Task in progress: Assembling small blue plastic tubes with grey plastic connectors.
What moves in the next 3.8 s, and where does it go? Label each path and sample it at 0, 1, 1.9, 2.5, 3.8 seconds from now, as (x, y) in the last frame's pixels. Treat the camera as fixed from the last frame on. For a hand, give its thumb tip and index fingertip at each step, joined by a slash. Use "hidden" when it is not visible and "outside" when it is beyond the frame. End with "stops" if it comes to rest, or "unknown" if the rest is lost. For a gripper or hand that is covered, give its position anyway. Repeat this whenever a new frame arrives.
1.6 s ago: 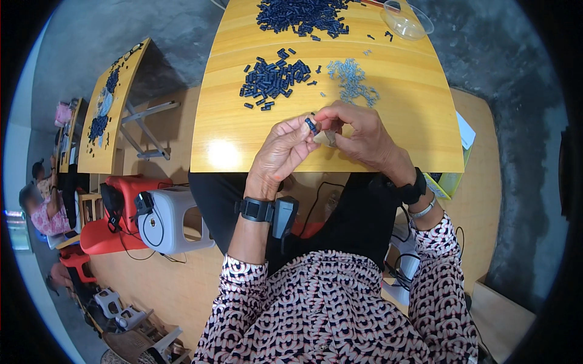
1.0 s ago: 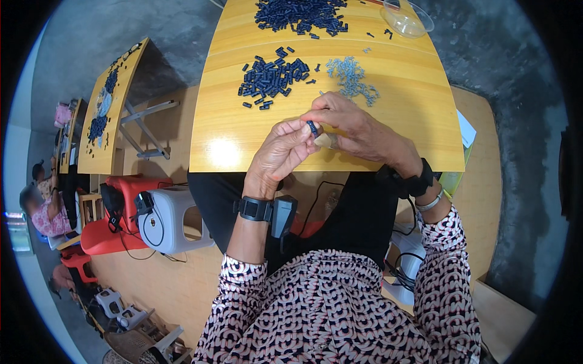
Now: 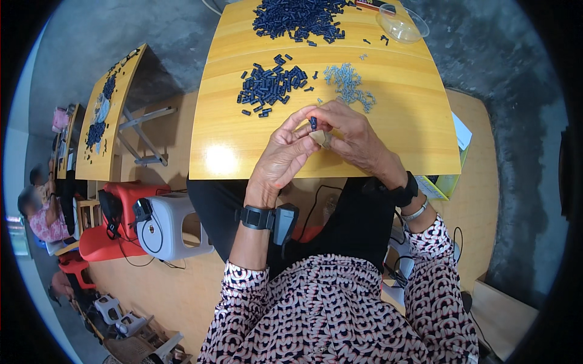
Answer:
right hand: (323, 138)/(313, 117) (309, 135)/(309, 111) (323, 132)/(313, 115) (318, 139)/(317, 116) (326, 137)/(318, 115)

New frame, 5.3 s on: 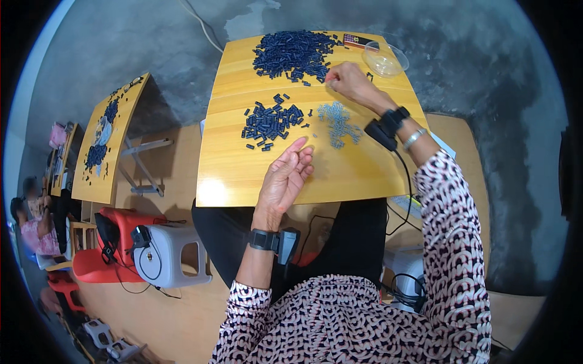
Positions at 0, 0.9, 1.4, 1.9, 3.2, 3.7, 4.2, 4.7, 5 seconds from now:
small blue plastic tube: hidden (307, 95) (298, 147) (302, 155) (313, 159) (307, 159) (298, 155) stops
left hand: (293, 154)/(302, 141) (294, 154)/(302, 140) (291, 153)/(293, 140) (298, 158)/(298, 149) (309, 164)/(310, 152) (303, 160)/(308, 153) (295, 157)/(301, 153) stops
right hand: (334, 81)/(333, 82) (315, 97)/(317, 96) (304, 150)/(306, 142) (315, 157)/(309, 151) (327, 167)/(323, 157) (316, 167)/(319, 159) (371, 126)/(367, 122) (356, 112)/(349, 112) (356, 111)/(349, 110)

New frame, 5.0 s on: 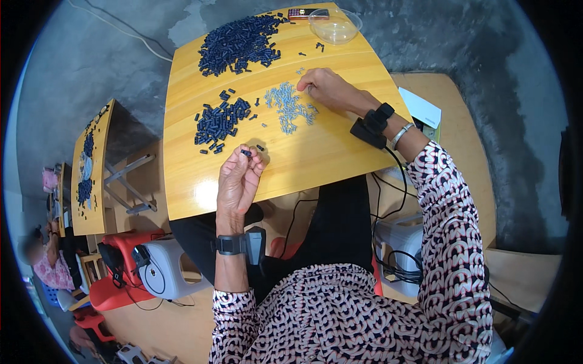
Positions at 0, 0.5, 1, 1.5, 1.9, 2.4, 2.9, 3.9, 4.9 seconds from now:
tiny grey connector: hidden hidden hidden (313, 74) (308, 75) (306, 79) (282, 114) (251, 151) (256, 153)
right hand: (310, 87)/(303, 88) (307, 93)/(303, 91) (305, 89)/(306, 90) (316, 74)/(313, 78) (311, 74)/(308, 78) (310, 79)/(307, 82) (287, 116)/(286, 117) (263, 153)/(258, 146) (260, 151)/(258, 148)

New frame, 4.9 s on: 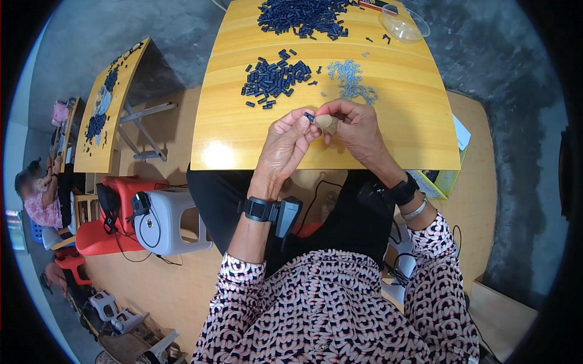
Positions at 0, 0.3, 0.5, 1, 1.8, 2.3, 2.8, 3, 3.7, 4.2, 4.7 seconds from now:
small blue plastic tube: (309, 116) (308, 116) (308, 115) (305, 117) (306, 117) (310, 116) (297, 111) (296, 111) (298, 112) (300, 113) (303, 115)
small dark blue plastic pin: hidden hidden hidden hidden hidden hidden (317, 89) (317, 113) (310, 116) stops
left hand: (304, 117)/(312, 111) (302, 116)/(310, 112) (302, 116)/(310, 112) (304, 116)/(312, 111) (302, 117)/(309, 114) (305, 115)/(311, 113) (292, 112)/(299, 108) (291, 111)/(297, 107) (294, 114)/(299, 110) (295, 114)/(302, 110) (298, 114)/(303, 109)
right hand: (320, 117)/(317, 115) (319, 118)/(313, 114) (318, 118)/(313, 114) (318, 122)/(318, 114) (319, 40)/(324, 38) (317, 40)/(324, 39) (324, 89)/(321, 90) (324, 108)/(318, 105) (322, 121)/(320, 112) (330, 126)/(324, 114) (321, 127)/(320, 118)

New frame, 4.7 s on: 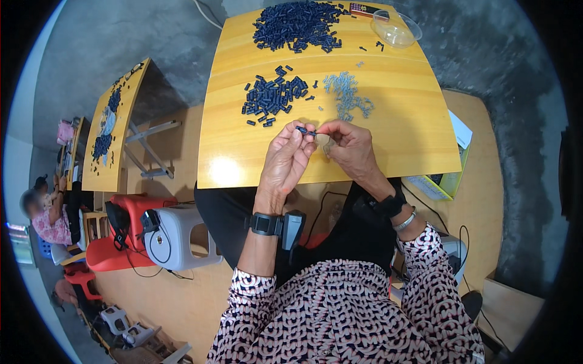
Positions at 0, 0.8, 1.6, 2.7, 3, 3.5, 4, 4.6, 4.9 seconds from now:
left hand: (297, 130)/(301, 125) (301, 131)/(306, 125) (303, 130)/(309, 126) (305, 132)/(312, 128) (303, 131)/(312, 128) (300, 131)/(308, 127) (299, 131)/(307, 126) (300, 134)/(311, 129) (301, 135)/(312, 128)
right hand: (320, 141)/(318, 132) (321, 142)/(319, 135) (322, 141)/(321, 134) (326, 140)/(323, 136) (318, 142)/(318, 137) (315, 142)/(316, 135) (316, 137)/(315, 131) (318, 140)/(303, 122) (316, 144)/(303, 127)

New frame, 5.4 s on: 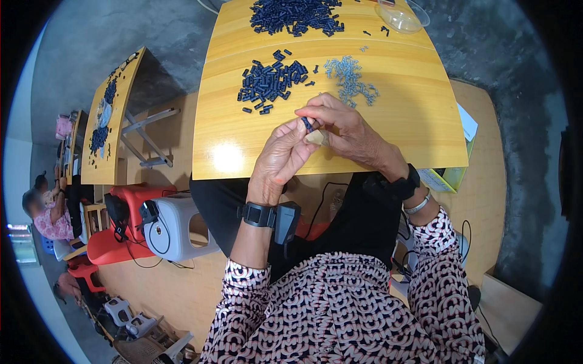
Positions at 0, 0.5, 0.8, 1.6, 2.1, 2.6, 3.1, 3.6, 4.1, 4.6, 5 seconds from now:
small blue plastic tube: (306, 123) (308, 129) (308, 128) (312, 123) (317, 120) (317, 119) (315, 117) (317, 119) (316, 119) (319, 121) (322, 124)
left hand: (300, 123)/(313, 115) (302, 128)/(315, 122) (301, 128)/(316, 122) (301, 124)/(314, 118) (317, 139)/(319, 105) (318, 136)/(318, 105) (316, 132)/(316, 103) (317, 134)/(317, 105) (315, 130)/(316, 104) (325, 143)/(320, 102) (321, 140)/(320, 103)
right hand: (313, 133)/(302, 114) (312, 138)/(307, 122) (314, 138)/(307, 119) (317, 134)/(311, 118) (316, 135)/(313, 111) (316, 132)/(316, 111) (313, 130)/(315, 112) (315, 131)/(317, 112) (315, 130)/(315, 113) (325, 127)/(319, 111) (325, 134)/(322, 112)

